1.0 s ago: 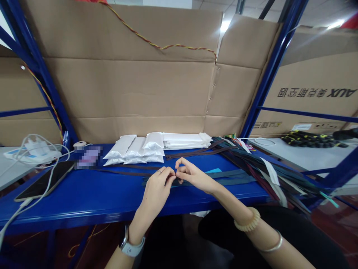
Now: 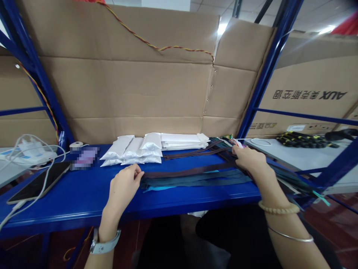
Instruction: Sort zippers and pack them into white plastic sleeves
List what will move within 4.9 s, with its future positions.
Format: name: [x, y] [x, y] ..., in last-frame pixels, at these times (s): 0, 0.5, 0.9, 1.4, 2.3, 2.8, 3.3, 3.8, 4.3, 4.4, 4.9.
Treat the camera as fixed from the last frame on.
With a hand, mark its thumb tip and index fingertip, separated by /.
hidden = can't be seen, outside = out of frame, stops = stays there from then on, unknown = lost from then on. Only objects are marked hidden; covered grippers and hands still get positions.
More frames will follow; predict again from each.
brown zipper: [193, 155] [203, 153] [206, 154] [209, 162] [207, 161] [163, 159] [149, 175] [123, 177] [122, 177] [122, 177] [132, 177]
left hand: [141, 173]/[140, 177] [146, 176]/[145, 180] [150, 169]/[148, 173] [164, 171]/[166, 168] [167, 171]/[163, 181] [117, 160]/[115, 168] [105, 161]/[96, 151] [167, 176]/[172, 178] [163, 177]/[169, 179] [162, 177]/[168, 179] [156, 173]/[163, 171]
right hand: [238, 159]/[234, 153] [180, 158]/[177, 155] [180, 159]/[179, 160] [175, 170]/[174, 172] [172, 173]/[176, 180] [208, 158]/[211, 163] [196, 174]/[196, 179] [169, 180]/[169, 187] [168, 180]/[167, 183] [169, 181]/[167, 180] [184, 170]/[183, 164]

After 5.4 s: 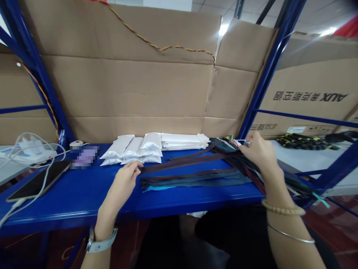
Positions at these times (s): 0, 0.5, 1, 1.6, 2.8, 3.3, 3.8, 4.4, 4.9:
brown zipper: [187, 162] [188, 175] hidden hidden hidden hidden hidden hidden hidden
brown zipper: [201, 152] [203, 151] [204, 155] [203, 162] [156, 160] [143, 172] [126, 169] stops
left hand: [136, 170]/[142, 168] [146, 175]/[152, 174] [159, 176]/[161, 170] [160, 169]/[161, 170] [103, 162]/[101, 165] [143, 166]/[143, 166] [165, 178]/[168, 180] [162, 179]/[166, 182] [162, 180]/[165, 181]
right hand: [243, 146]/[248, 142] [184, 159]/[180, 154] [176, 165]/[173, 167] [166, 175]/[167, 181] [206, 159]/[210, 165] [179, 174]/[180, 182] [170, 183]/[166, 184] [172, 181]/[169, 183] [165, 178]/[173, 178]

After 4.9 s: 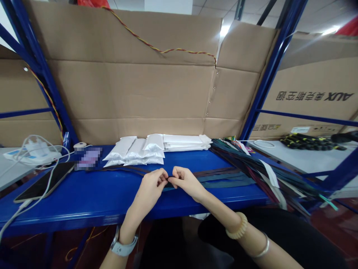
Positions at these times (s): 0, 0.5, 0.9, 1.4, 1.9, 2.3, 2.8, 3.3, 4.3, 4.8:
brown zipper: [130, 170] [130, 171] [132, 170] [175, 158] [190, 175] hidden hidden hidden hidden hidden
bundle of teal, grey and brown zippers: [210, 179] [210, 179] [210, 179] [210, 179] [210, 179] [194, 179] [191, 176] [191, 154] [182, 163] [197, 141]
left hand: [165, 181]/[168, 182] [167, 176]/[166, 180] [164, 175]/[166, 180] [133, 167]/[133, 171] [147, 172]/[144, 178] [160, 174]/[158, 176] [186, 181]/[188, 167] [188, 148]/[186, 144] [178, 147]/[178, 143] [162, 155]/[160, 150]
right hand: [168, 179]/[176, 179] [170, 176]/[172, 183] [171, 176]/[175, 183] [218, 150]/[220, 157] [237, 162]/[237, 153] [209, 184]/[197, 170] [196, 177]/[192, 175] [188, 162]/[185, 158] [180, 171]/[181, 172] [201, 144]/[199, 140]

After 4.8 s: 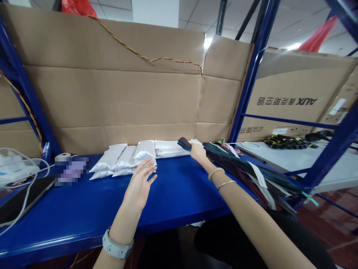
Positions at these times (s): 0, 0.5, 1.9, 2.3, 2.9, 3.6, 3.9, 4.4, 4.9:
bundle of teal, grey and brown zippers: [189, 146] [192, 147] [173, 189] [170, 195] [174, 192] [154, 181] [157, 182] [166, 178] [160, 179]
white plastic sleeve: hidden hidden [100, 168] [116, 169] [131, 164] [104, 172] [117, 173] [126, 178] [128, 178]
left hand: [153, 164]/[151, 158] [154, 173]/[154, 168] [113, 169]/[117, 158] [126, 175]/[131, 161] [144, 175]/[145, 168] [125, 170]/[122, 167] [136, 172]/[135, 168] [143, 174]/[142, 169] [135, 176]/[138, 171]
right hand: [193, 149]/[191, 146] [198, 151]/[197, 147] [166, 200]/[172, 202] [161, 211]/[169, 210] [161, 204]/[163, 194] [163, 194]/[167, 191] [163, 190]/[166, 192] [165, 187]/[163, 176] [164, 181]/[161, 176]

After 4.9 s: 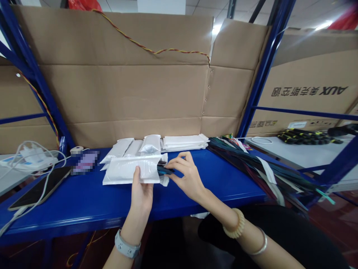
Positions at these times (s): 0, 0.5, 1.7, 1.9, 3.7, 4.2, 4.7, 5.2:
white plastic sleeve: [134, 170] [145, 171] [128, 136] [121, 154] [133, 145] stops
bunch of dark green and navy zippers: hidden hidden hidden hidden [235, 147] [233, 140] [231, 130] [226, 114]
left hand: [140, 168]/[142, 163] [157, 169]/[155, 163] [130, 149]/[129, 139] [125, 148]/[126, 144] unknown
right hand: [167, 172]/[164, 168] [173, 175]/[172, 182] [143, 135]/[137, 110] [132, 164]/[112, 150] [238, 154]/[242, 152] unknown

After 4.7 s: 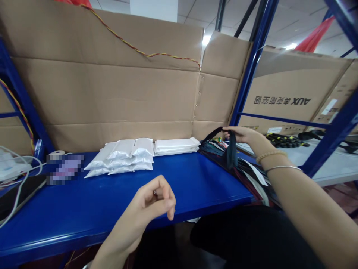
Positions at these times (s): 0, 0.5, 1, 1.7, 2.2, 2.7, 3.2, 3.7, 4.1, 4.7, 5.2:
bunch of dark green and navy zippers: [221, 135] [218, 120] [169, 215] [162, 205] [163, 208] [164, 207] [163, 208] [164, 208] [167, 208] [168, 209] [168, 205]
left hand: [163, 208]/[163, 210] [168, 182]/[174, 181] [165, 174]/[172, 176] [170, 180]/[174, 178] [168, 180]/[171, 177] [171, 180]/[174, 181] [167, 179]/[170, 181] [165, 179]/[168, 177] [173, 182]/[178, 188] [171, 180]/[178, 184] [172, 183]/[174, 183]

